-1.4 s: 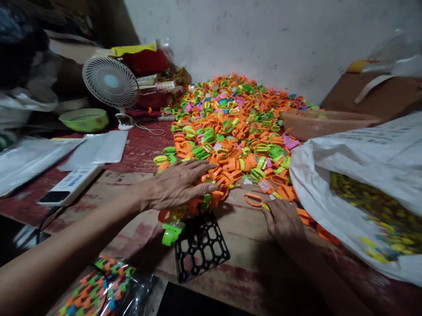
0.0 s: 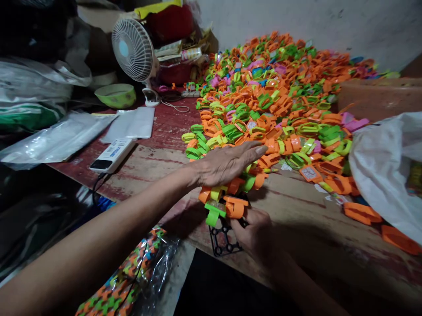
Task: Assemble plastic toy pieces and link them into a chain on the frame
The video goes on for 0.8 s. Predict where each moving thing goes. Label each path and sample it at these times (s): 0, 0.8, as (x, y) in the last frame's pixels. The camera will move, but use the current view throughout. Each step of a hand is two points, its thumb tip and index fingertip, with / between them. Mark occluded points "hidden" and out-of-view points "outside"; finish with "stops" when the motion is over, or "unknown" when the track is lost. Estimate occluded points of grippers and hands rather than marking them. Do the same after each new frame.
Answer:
orange toy watch on a yellow stick: (235, 207) (222, 201)
left hand: (267, 149)/(265, 146) (234, 205)/(245, 167)
right hand: (230, 213)/(223, 209) (227, 217)/(214, 211)

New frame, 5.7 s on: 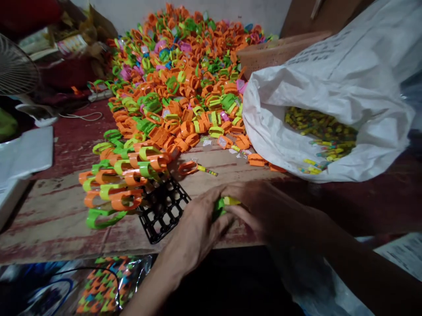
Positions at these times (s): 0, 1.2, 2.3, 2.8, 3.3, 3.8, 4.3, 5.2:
green toy watch: (220, 206) (212, 214) (196, 221) (170, 236) (166, 184) (152, 191) (149, 190) (136, 195)
yellow toy stick: (231, 201) (226, 204) (226, 218) (192, 203) (168, 193) hidden hidden hidden
left hand: (233, 213)/(235, 185) (234, 222)/(222, 210) (224, 229)/(222, 219) (195, 241)/(201, 234) (101, 211)/(117, 190) (104, 216)/(119, 199) (144, 190)/(145, 169) (119, 215)/(107, 171)
right hand: (231, 205)/(213, 195) (228, 201)/(227, 206) (235, 217)/(222, 219) unknown

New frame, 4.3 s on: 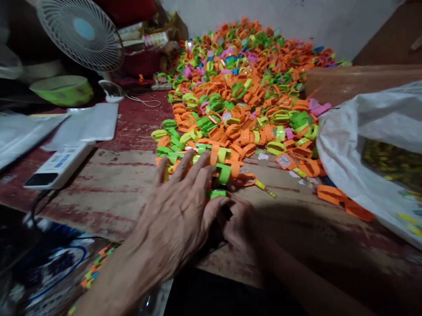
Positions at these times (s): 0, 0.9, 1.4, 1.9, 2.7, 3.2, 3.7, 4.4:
green toy watch: (218, 194) (215, 199) (215, 199) (215, 199) (215, 199) (215, 199) (215, 199) (220, 202)
orange toy watch on a yellow stick: (246, 179) (247, 178) (251, 191) (233, 196) (229, 189) (240, 191) (250, 181) (248, 181)
left hand: (222, 195)/(216, 170) (200, 217)/(193, 163) (211, 203)/(207, 177) (211, 203)/(208, 176) (235, 216)/(230, 165) (214, 208)/(219, 154) (207, 208)/(211, 160) (206, 200)/(215, 168)
right hand: (213, 206)/(208, 204) (263, 187)/(260, 188) (242, 200)/(241, 197) (228, 199)/(222, 194) (227, 200)/(217, 195) (230, 196)/(221, 190) (255, 197)/(257, 203) (219, 205)/(211, 207)

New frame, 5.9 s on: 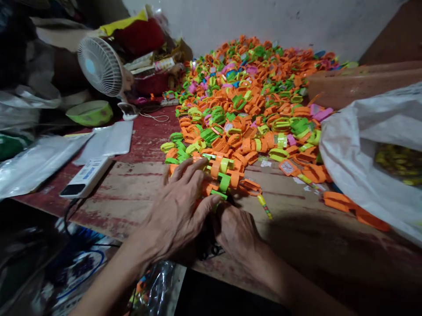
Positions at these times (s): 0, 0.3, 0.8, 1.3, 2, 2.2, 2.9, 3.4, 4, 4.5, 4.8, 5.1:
orange toy watch on a yellow stick: (250, 187) (250, 187) (262, 186) (242, 204) (234, 201) (235, 202) (234, 203) (236, 203) (237, 203) (242, 210) (264, 211) (237, 223)
left hand: (216, 193)/(210, 186) (215, 193)/(209, 183) (218, 192)/(210, 184) (219, 196)/(212, 187) (222, 196)/(230, 178) (221, 197)/(227, 179) (220, 198)/(227, 176) (225, 198)/(233, 179) (223, 196)/(232, 178) (221, 195)/(225, 177) (222, 196)/(227, 183) (223, 196)/(228, 177)

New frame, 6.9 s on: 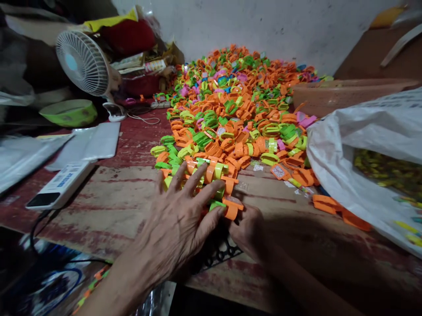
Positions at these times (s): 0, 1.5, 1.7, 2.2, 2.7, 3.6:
orange toy watch on a yellow stick: (231, 208) (231, 201) (233, 200) (232, 198) (233, 198) (224, 200)
left hand: (218, 204)/(223, 183) (221, 204)/(224, 179) (219, 204)/(223, 181) (219, 204)/(227, 180) (219, 200)/(222, 178) (217, 184)/(221, 171)
right hand: (223, 211)/(215, 199) (232, 213)/(222, 198) (233, 217)/(225, 207) (229, 217)/(225, 209) (225, 214)/(224, 199) (228, 212)/(235, 204)

